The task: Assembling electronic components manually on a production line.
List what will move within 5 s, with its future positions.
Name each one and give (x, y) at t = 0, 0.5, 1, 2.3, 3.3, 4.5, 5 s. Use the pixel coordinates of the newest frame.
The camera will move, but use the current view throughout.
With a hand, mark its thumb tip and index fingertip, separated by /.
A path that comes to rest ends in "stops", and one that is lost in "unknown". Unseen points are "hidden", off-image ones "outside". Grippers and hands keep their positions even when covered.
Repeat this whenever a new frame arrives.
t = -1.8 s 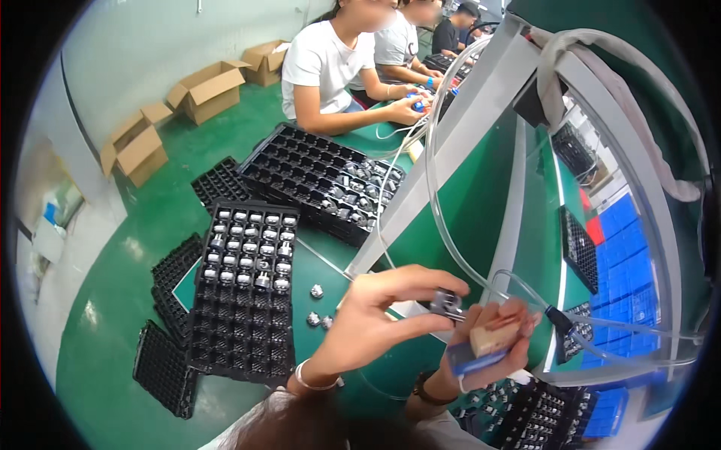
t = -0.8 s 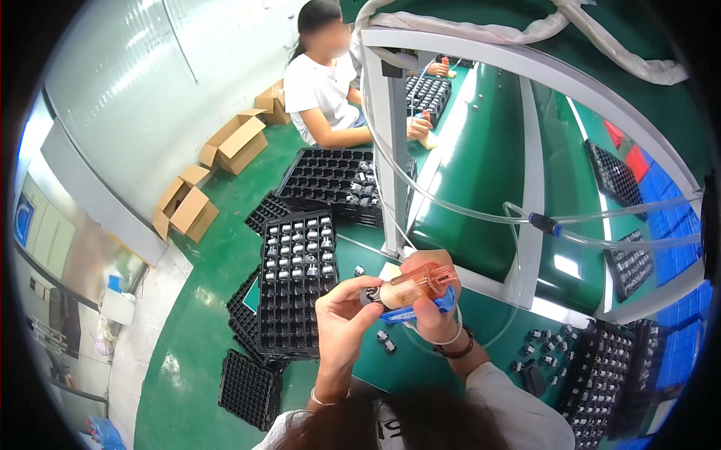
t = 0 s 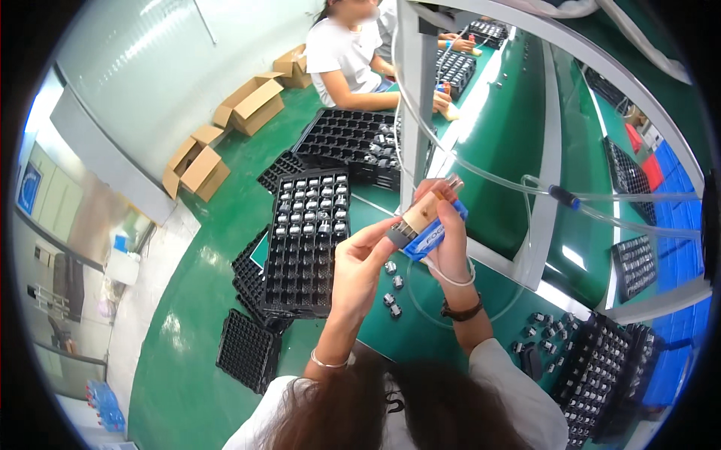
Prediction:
blue and orange handheld tester with cable: (431, 220) (432, 250) (436, 238) (430, 237) (400, 263) (457, 251) (417, 274)
small silver and black component: (400, 234) (406, 257) hidden hidden (368, 270) hidden hidden
left hand: (391, 241)/(397, 219) (373, 270)/(378, 251) (352, 300)/(363, 292) (354, 309)/(362, 304) (380, 275)/(376, 259) (348, 302)/(350, 294) (394, 286)/(390, 277)
right hand: (442, 201)/(425, 193) (426, 234)/(425, 226) (424, 233)/(431, 226) (416, 239)/(425, 234) (393, 259)/(387, 249) (447, 247)/(439, 235) (414, 260)/(403, 258)

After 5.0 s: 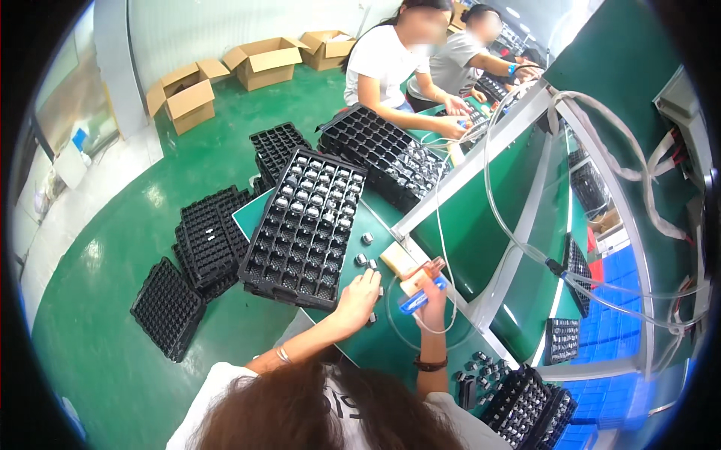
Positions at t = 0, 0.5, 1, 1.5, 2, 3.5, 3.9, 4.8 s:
blue and orange handheld tester with cable: (422, 288) (432, 292) (420, 297) (436, 268) (440, 272) (416, 261) stops
small silver and black component: hidden hidden (309, 210) (371, 244) (411, 269) hidden hidden hidden
left hand: (376, 292)/(376, 282) (364, 269)/(360, 260) (312, 215)/(309, 209) (369, 240)/(377, 234) (411, 269)/(413, 247) (332, 261)/(336, 250) (314, 238)/(314, 223) (344, 223)/(345, 216)
right hand: (425, 275)/(412, 271) (432, 282)/(424, 273) (423, 285)/(411, 282) (447, 257)/(440, 247) (446, 264)/(432, 255) (401, 272)/(426, 254) (402, 262)/(415, 254) (407, 259)/(416, 255)

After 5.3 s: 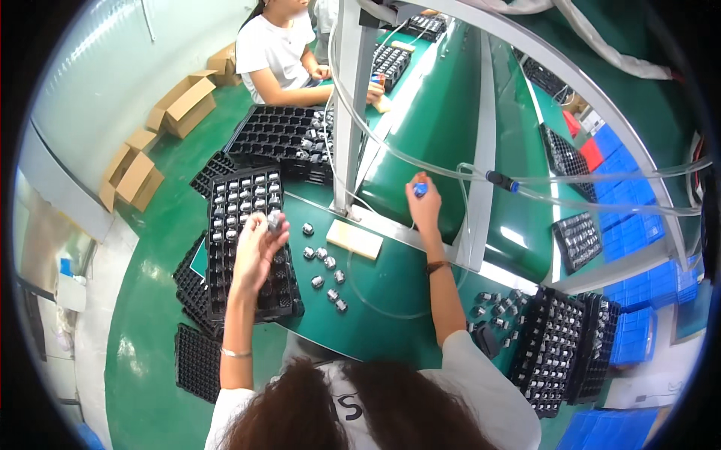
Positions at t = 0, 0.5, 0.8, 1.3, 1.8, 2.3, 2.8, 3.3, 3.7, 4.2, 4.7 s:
blue and orange handheld tester with cable: (420, 187) (435, 177) (381, 230) (361, 255) (365, 227) stops
small silver and black component: (275, 222) (334, 254) (343, 255) (342, 262) hidden hidden hidden hidden hidden hidden hidden
small silver and black component: (260, 224) (260, 224) (260, 224) (260, 224) (259, 225) (260, 221) (302, 255) (321, 270) (322, 275) stops
left hand: (264, 220)/(269, 224) (322, 248)/(336, 240) (336, 255)/(337, 241) (342, 267)/(334, 247) (261, 233)/(254, 222) (258, 227)/(252, 221) (291, 261)/(292, 253) (309, 268)/(316, 263) (307, 273)/(317, 269) stops
right hand: (407, 186)/(416, 181) (425, 175)/(437, 170) (377, 222)/(372, 218) (351, 256)/(347, 249) (350, 234)/(361, 222) (361, 248)/(375, 220) (354, 232)/(362, 219) (352, 234)/(361, 226) (353, 233)/(363, 228) (353, 237)/(362, 229) (355, 233)/(363, 221)

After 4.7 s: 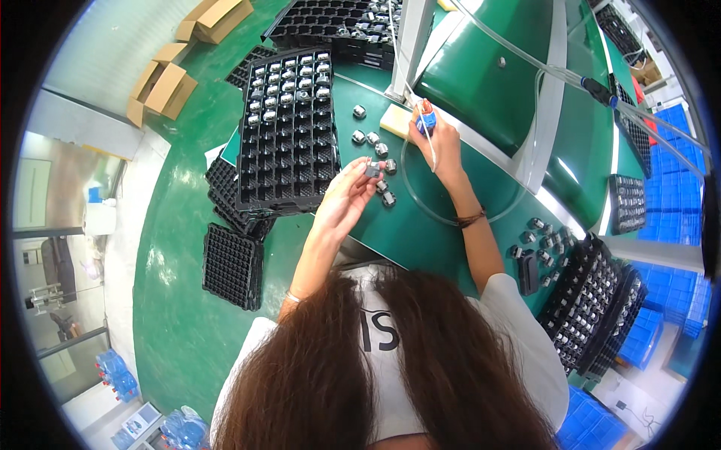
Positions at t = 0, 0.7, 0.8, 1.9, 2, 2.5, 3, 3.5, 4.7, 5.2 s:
blue and orange handheld tester with cable: (426, 119) (421, 120) (421, 121) (425, 124) (416, 131) (438, 125) (461, 115) (457, 114) (431, 121) (420, 121)
small silver and black component: hidden hidden hidden (402, 134) (394, 145) (389, 165) (377, 92) hidden (381, 100) (381, 100)
small silver and black component: (373, 170) (375, 173) (376, 173) hidden hidden (363, 182) (378, 152) (395, 119) hidden hidden
left hand: (359, 164)/(369, 162) (363, 166)/(372, 165) (364, 166)/(373, 165) (371, 153)/(384, 155) (386, 152)/(391, 152) (383, 169)/(379, 156) (379, 99)/(370, 88) (391, 112)/(393, 94) (292, 117)/(287, 98) (268, 113)/(267, 110)
right hand: (412, 125)/(423, 114) (408, 126)/(419, 117) (409, 126)/(418, 117) (410, 125)/(410, 121) (404, 135)/(401, 132) (430, 127)/(428, 106) (450, 115)/(445, 101) (457, 107)/(445, 97) (417, 123)/(423, 117) (408, 127)/(419, 117)

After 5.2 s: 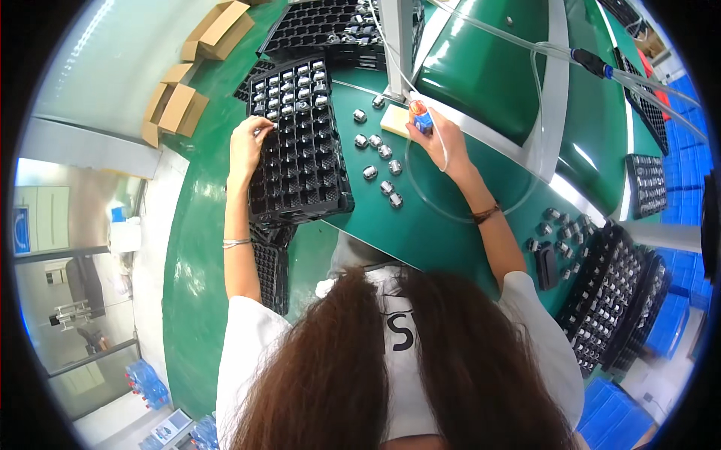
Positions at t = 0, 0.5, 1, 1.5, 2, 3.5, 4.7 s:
blue and orange handheld tester with cable: (420, 118) (417, 116) (420, 120) (425, 115) (423, 114) (430, 149) (435, 117)
small silver and black component: (261, 130) (281, 131) (316, 166) (338, 173) (347, 178) (406, 157) hidden
left hand: (271, 127)/(270, 124) (269, 126)/(277, 124) (301, 158)/(315, 155) (326, 167)/(339, 163) (336, 171)/(347, 166) (402, 165)/(403, 150) (363, 158)/(354, 134)
right hand: (408, 126)/(420, 115) (407, 124)/(418, 117) (409, 126)/(419, 118) (412, 124)/(421, 116) (411, 123)/(425, 122) (433, 133)/(420, 134) (423, 113)/(429, 106)

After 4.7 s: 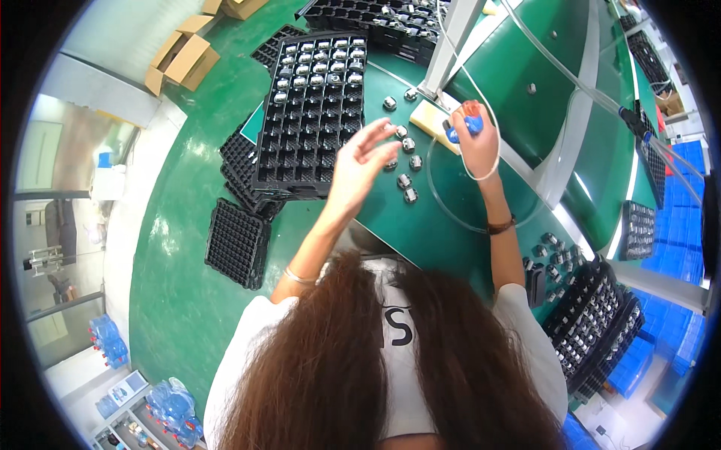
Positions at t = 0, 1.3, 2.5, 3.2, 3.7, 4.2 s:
blue and orange handheld tester with cable: (466, 123) (442, 142) (471, 152) (461, 156) (465, 160) (463, 165)
small silver and black component: (281, 98) (281, 98) (404, 145) (430, 169) stops
left hand: (393, 146)/(386, 120) (358, 124)/(360, 115) (399, 135)/(402, 111) (435, 176)/(432, 120) (429, 170)/(429, 147) (431, 175)/(429, 152)
right hand: (456, 116)/(462, 111) (425, 145)/(434, 139) (477, 137)/(460, 131) (461, 143)/(443, 144) (469, 145)/(448, 143) (465, 154)/(446, 148)

